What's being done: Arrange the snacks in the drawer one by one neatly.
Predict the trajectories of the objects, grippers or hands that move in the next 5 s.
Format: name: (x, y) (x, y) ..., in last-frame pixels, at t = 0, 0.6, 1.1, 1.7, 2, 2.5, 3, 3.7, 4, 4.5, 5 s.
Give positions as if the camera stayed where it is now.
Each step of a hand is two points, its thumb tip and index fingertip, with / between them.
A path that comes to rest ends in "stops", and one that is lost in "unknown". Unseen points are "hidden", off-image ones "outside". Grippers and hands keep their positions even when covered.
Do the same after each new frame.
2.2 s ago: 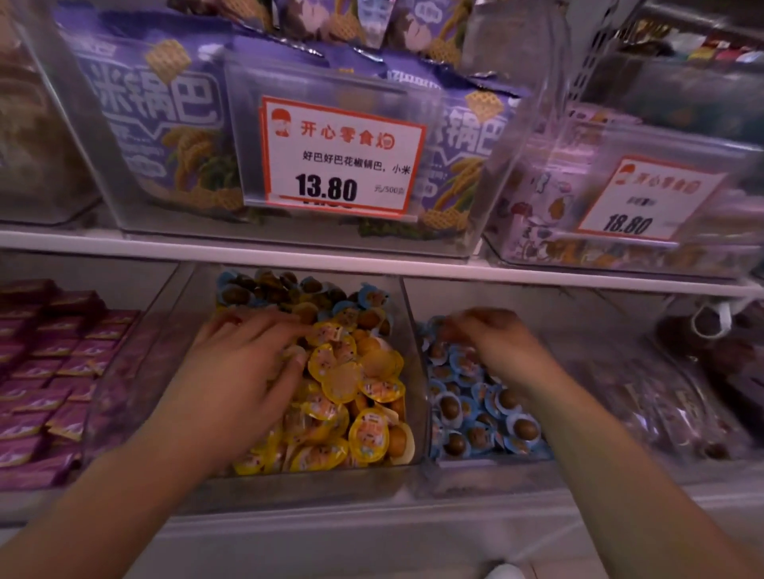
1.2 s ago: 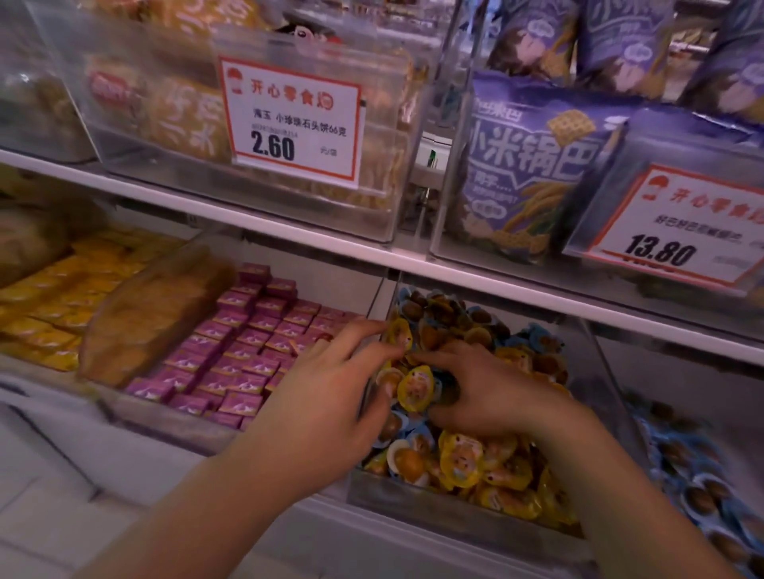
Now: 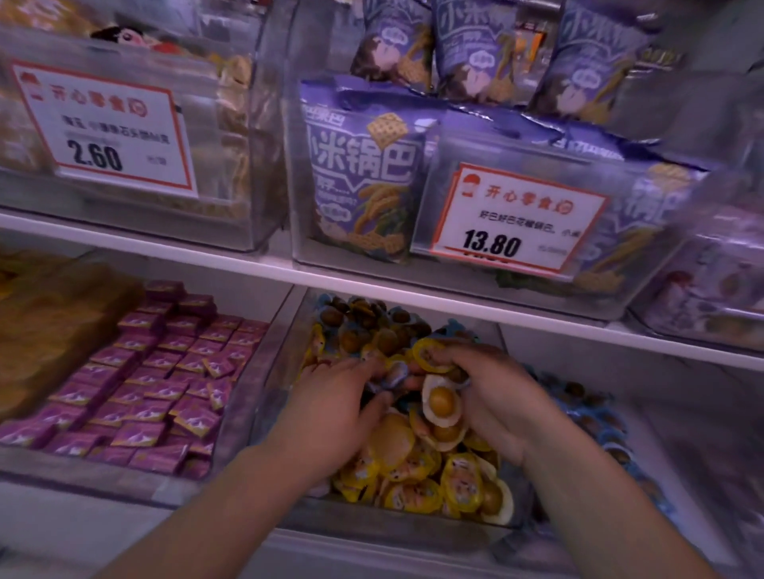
blue snack cup: (388, 377) (328, 351) (259, 358) (242, 373) (374, 362) hidden hidden hidden hidden hidden hidden
handful of blue snack cups: hidden hidden hidden (335, 376) (409, 411) (590, 395) hidden hidden hidden hidden hidden
handful of blue snack cups: hidden hidden hidden hidden hidden hidden hidden hidden hidden (331, 412) (340, 394)
left hand: (392, 391)/(392, 364) (339, 368)/(357, 327) (287, 396)/(303, 380) (257, 363)/(289, 336) (385, 361)/(400, 317) (453, 417)/(461, 404) (351, 385)/(375, 382) (363, 431)/(370, 392) (342, 405)/(366, 366) (335, 420)/(366, 384) (355, 393)/(375, 376)
right hand: (429, 355)/(414, 355) (402, 385)/(380, 341) (359, 351)/(347, 342) (301, 390)/(317, 375) (402, 348)/(364, 355) (577, 377)/(576, 372) (453, 413)/(430, 401) (391, 390)/(378, 368) (400, 423)/(383, 374) (380, 430)/(362, 388) (412, 374)/(395, 364)

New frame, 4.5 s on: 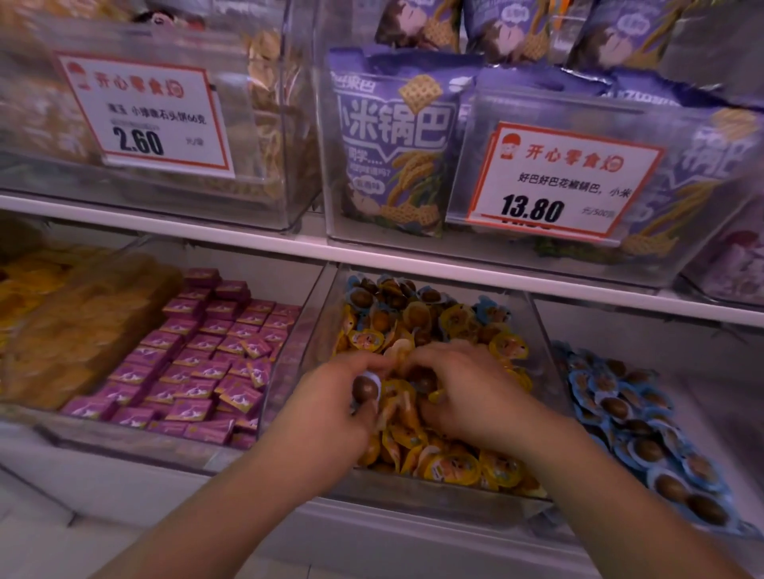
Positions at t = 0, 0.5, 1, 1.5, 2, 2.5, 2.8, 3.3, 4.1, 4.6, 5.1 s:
handful of blue snack cups: (366, 388) (374, 371) (385, 398) (381, 359) (500, 360) (607, 361) hidden hidden hidden hidden hidden
handful of blue snack cups: hidden hidden hidden hidden hidden hidden hidden hidden (466, 334) (362, 347) (361, 354)
left hand: (371, 396)/(399, 361) (389, 370)/(408, 353) (410, 412)/(414, 372) (382, 313)/(395, 320) (483, 372)/(456, 297) (508, 387)/(509, 353) (471, 325)/(469, 309) (501, 326)/(484, 324) (466, 355)/(474, 330) (385, 354)/(389, 352) (361, 303)/(381, 310)
right hand: (415, 405)/(395, 366) (444, 351)/(427, 341) (440, 408)/(436, 371) (434, 334)/(434, 332) (450, 326)/(425, 320) (596, 363)/(592, 339) (539, 375)/(533, 337) (532, 379)/(549, 322) (530, 387)/(543, 329) (433, 379)/(422, 316) (423, 350)/(408, 336)

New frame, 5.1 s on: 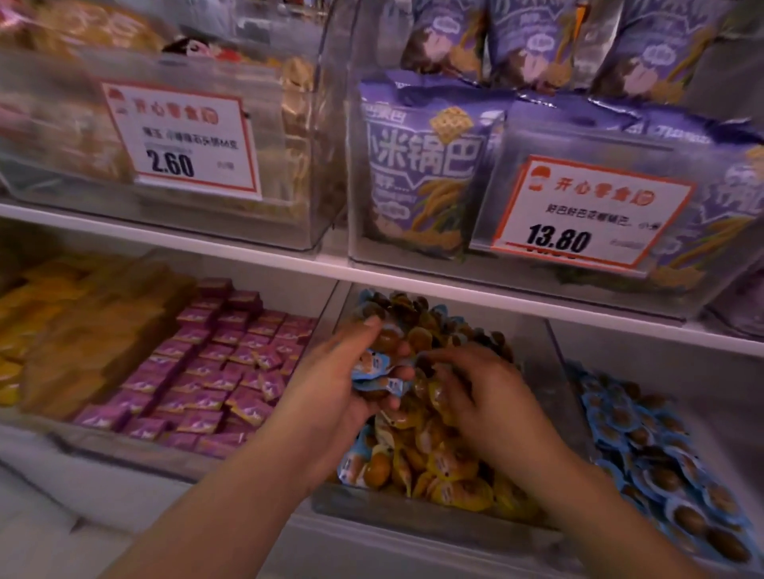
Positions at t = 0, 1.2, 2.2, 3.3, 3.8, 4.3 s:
handful of blue snack cups: (377, 374) (656, 407) hidden hidden hidden hidden
left hand: (380, 323)/(397, 329) (665, 467)/(627, 360) (375, 421)/(368, 402) (430, 360)/(408, 341) (390, 326)/(399, 326) (386, 315)/(399, 316)
right hand: (438, 370)/(422, 355) (593, 388)/(582, 379) (467, 380)/(446, 347) (464, 359)/(469, 351) (409, 373)/(425, 353) (410, 378)/(409, 343)

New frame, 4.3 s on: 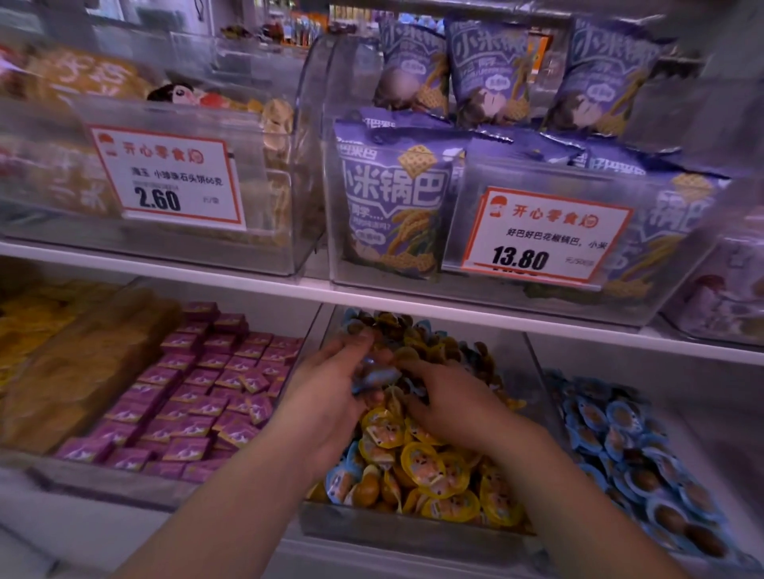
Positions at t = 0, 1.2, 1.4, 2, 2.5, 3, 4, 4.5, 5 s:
handful of blue snack cups: (376, 376) (548, 408) (628, 404) hidden hidden hidden hidden hidden hidden
handful of blue snack cups: hidden hidden hidden hidden hidden hidden hidden (336, 482) (367, 471)
left hand: (370, 333)/(383, 333) (584, 406)/(539, 338) (605, 413)/(586, 355) (385, 391)/(395, 378) (340, 480)/(337, 467) (314, 419)/(332, 403) (313, 424)/(334, 416) (317, 421)/(338, 412) (316, 420)/(331, 410)
right hand: (396, 393)/(394, 359) (538, 376)/(510, 371) (615, 362)/(603, 365) (601, 367)/(577, 362) (373, 445)/(358, 425) (313, 498)/(303, 446) (308, 528)/(325, 465) (325, 533)/(349, 493) (346, 513)/(344, 486)

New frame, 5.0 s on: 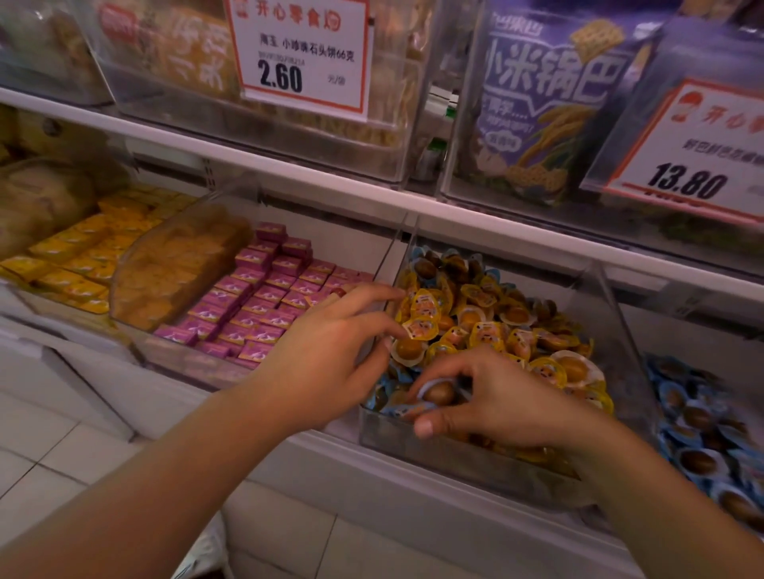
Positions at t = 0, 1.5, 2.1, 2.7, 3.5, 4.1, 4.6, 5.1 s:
handful of blue snack cups: (434, 398) (594, 361) (676, 377) hidden hidden hidden hidden hidden
handful of blue snack cups: hidden hidden hidden hidden (397, 361) (498, 303) (476, 363) (401, 286)
left hand: (391, 342)/(404, 336) (583, 345)/(568, 292) (513, 334)/(527, 324) (381, 363)/(396, 303) (384, 360)/(397, 302) (456, 328)/(465, 298) (487, 332)/(499, 331) (410, 255)/(430, 249)
right hand: (413, 429)/(410, 407) (589, 320)/(573, 326) (701, 372)/(703, 403) (384, 388)/(380, 338) (379, 376)/(386, 323) (477, 313)/(477, 284) (495, 371)/(476, 322) (477, 346)/(455, 336)

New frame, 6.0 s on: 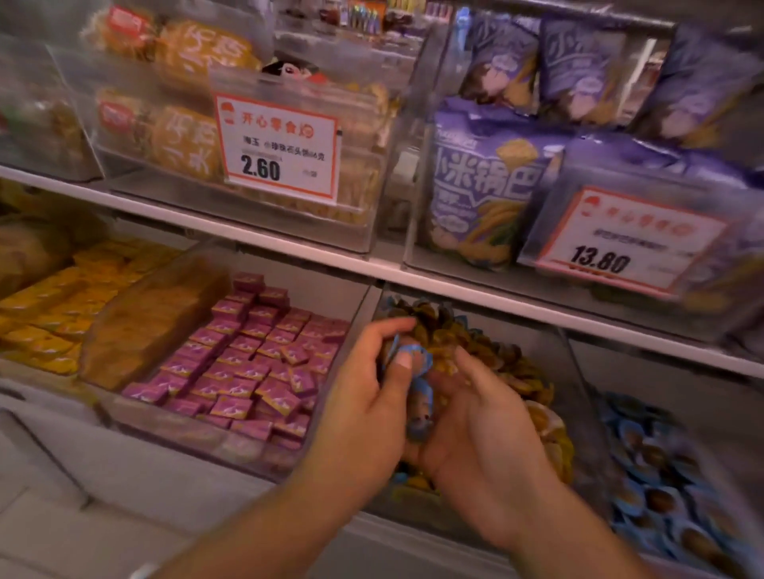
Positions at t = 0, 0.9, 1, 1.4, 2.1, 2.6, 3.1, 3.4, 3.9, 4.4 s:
handful of blue snack cups: hidden hidden hidden hidden hidden (370, 432) (368, 438) (415, 377) (463, 397) (457, 377)
left hand: (405, 349)/(417, 324) (537, 418)/(542, 405) (513, 404)/(521, 396) (370, 380)/(390, 362) (358, 394)/(376, 371) (360, 390)/(378, 370) (358, 391)/(379, 369) (370, 365)/(385, 348) (484, 420)/(479, 355) (478, 387)/(480, 365)
right hand: (441, 351)/(387, 355) (746, 445)/(737, 452) (716, 417)/(702, 416) (425, 430)/(406, 408) (429, 407)/(431, 406) (343, 454)/(348, 401) (356, 456)/(356, 427) (394, 382)/(402, 371) (486, 407)/(460, 372) (521, 390)/(500, 359)

